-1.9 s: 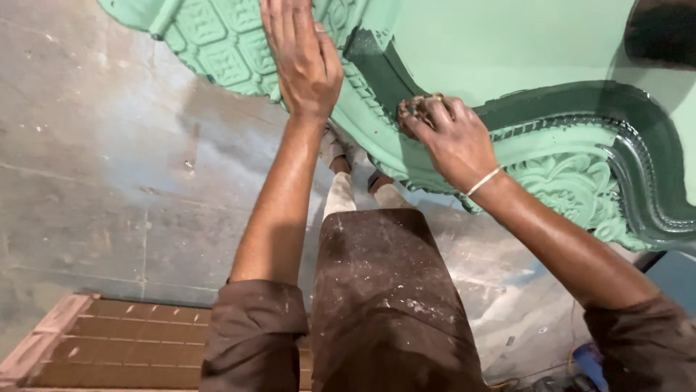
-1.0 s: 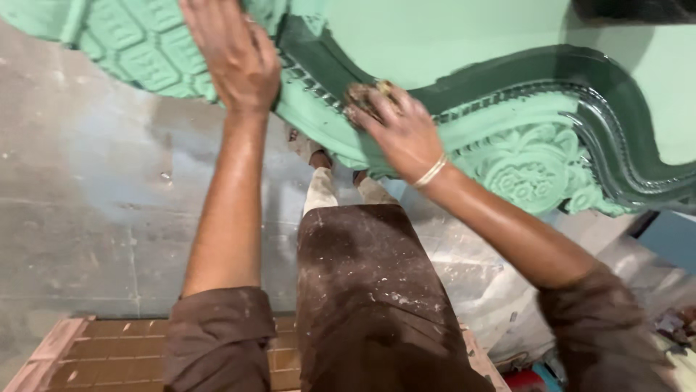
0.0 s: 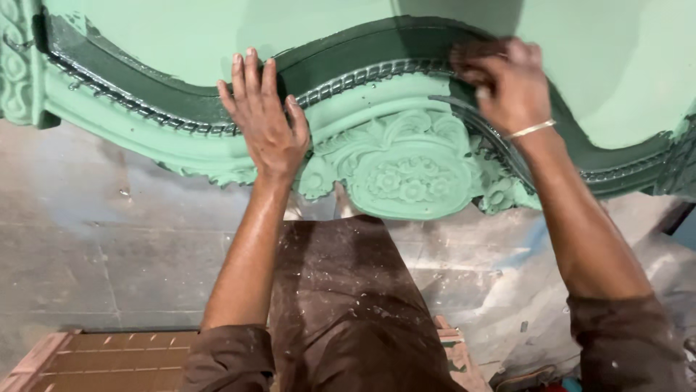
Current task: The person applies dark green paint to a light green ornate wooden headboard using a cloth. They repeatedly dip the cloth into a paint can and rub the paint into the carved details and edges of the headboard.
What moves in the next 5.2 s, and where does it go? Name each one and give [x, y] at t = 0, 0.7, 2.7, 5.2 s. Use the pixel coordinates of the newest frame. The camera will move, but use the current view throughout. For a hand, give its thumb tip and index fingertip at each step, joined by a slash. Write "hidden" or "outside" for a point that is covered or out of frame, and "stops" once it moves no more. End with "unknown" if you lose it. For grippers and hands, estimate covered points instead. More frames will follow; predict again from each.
brown paint-soaked cloth: [474, 59] [350, 88] [29, 100] [9, 108]
right hand: [476, 84]/[466, 59] [371, 97]/[367, 73] [54, 114]/[31, 107] [52, 126]/[12, 114]

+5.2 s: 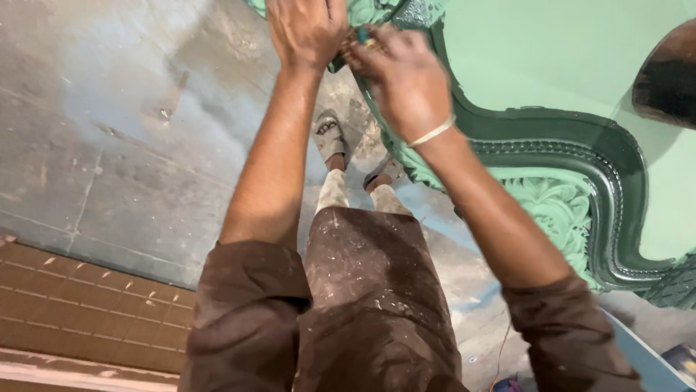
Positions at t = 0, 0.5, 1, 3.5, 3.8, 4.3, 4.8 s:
brown paint-soaked cloth: [362, 44] [410, 125] [490, 185] [373, 94] [532, 170] [500, 174] [603, 213]
right hand: [380, 78]/[362, 51] [396, 140]/[393, 125] [495, 197]/[494, 175] [368, 122]/[383, 93] [531, 179]/[540, 166] [502, 188]/[504, 176] [592, 214]/[605, 206]

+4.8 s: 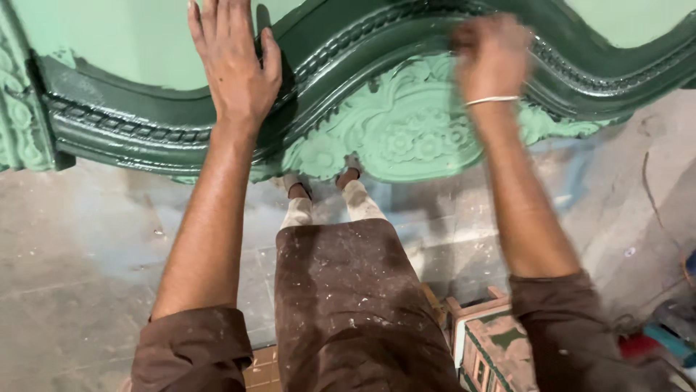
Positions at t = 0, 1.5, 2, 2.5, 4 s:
brown paint-soaked cloth: [469, 39] [636, 93] [689, 74] outside [387, 9]
left hand: [262, 33]/outside [492, 89]/[504, 48] [523, 92]/[522, 50] [530, 93]/[529, 51] [371, 101]/[358, 66]
right hand: [462, 51]/[460, 32] [625, 117]/[642, 76] [679, 95]/[695, 70] [679, 62]/outside [408, 40]/[401, 5]

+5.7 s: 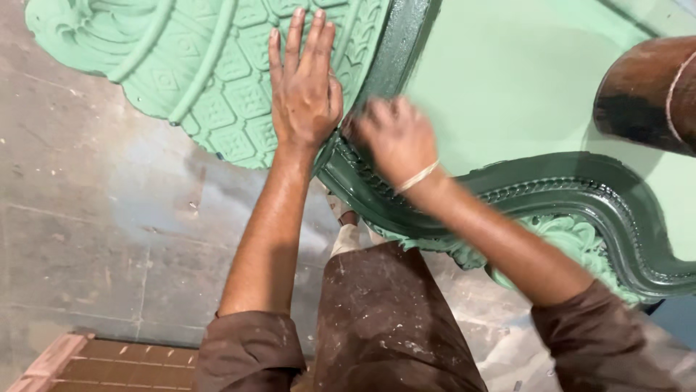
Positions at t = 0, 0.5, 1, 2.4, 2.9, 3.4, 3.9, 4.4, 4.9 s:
brown paint-soaked cloth: [358, 127] outside hidden hidden [385, 184] [525, 185] [633, 225] [691, 235] [656, 238]
left hand: [326, 76]/[326, 22] [324, 70]/[319, 17] [322, 58]/[311, 4] outside [351, 4]/outside [446, 118]/[473, 83] [584, 224]/[605, 201] [591, 228]/[605, 202] [567, 228]/[582, 201]
right hand: [369, 124]/[356, 105] [407, 25]/[387, 1] unknown

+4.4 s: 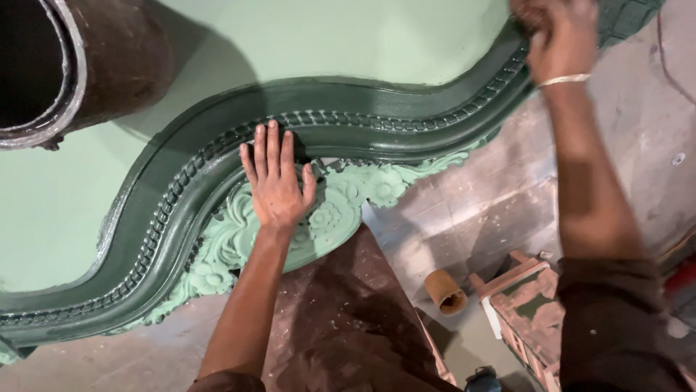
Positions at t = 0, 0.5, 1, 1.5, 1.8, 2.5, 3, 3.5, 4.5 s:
brown paint-soaked cloth: [531, 13] [349, 136] outside [78, 31] [27, 58] [91, 100] [17, 155] [195, 280] [296, 240]
left hand: [306, 165]/[286, 131] [275, 191]/[253, 157] [167, 247]/[130, 223] [119, 267]/[82, 244] [121, 265]/[88, 243] [143, 278]/[113, 254] [145, 316]/[110, 300] [175, 327]/[146, 308] [240, 264]/[229, 238]
right hand: [546, 44]/[536, 22] [357, 140]/[352, 111] outside [59, 28]/[63, 4] outside [73, 74]/[66, 82] [43, 159]/outside [209, 284]/[167, 245] [302, 256]/[289, 242]

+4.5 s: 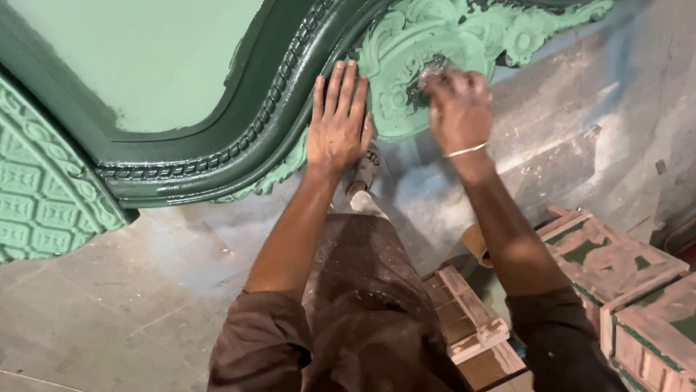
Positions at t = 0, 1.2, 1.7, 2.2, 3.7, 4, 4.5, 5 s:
brown paint-soaked cloth: [435, 81] [413, 54] [385, 97] [398, 121] [456, 99] [455, 97] [484, 79] [506, 52]
left hand: [368, 113]/[360, 73] [360, 111]/[350, 63] [352, 102]/[348, 64] [352, 100]/[348, 62] [366, 94]/[364, 47] [388, 66]/[381, 41] [389, 64]/[377, 30] [391, 66]/[381, 23]
right hand: [438, 106]/[428, 82] [413, 71]/[402, 47] [394, 116]/[380, 98] [409, 143]/[391, 119] [445, 111]/[447, 96] [455, 105]/[461, 87] [475, 92]/[481, 77] [503, 66]/[503, 53]

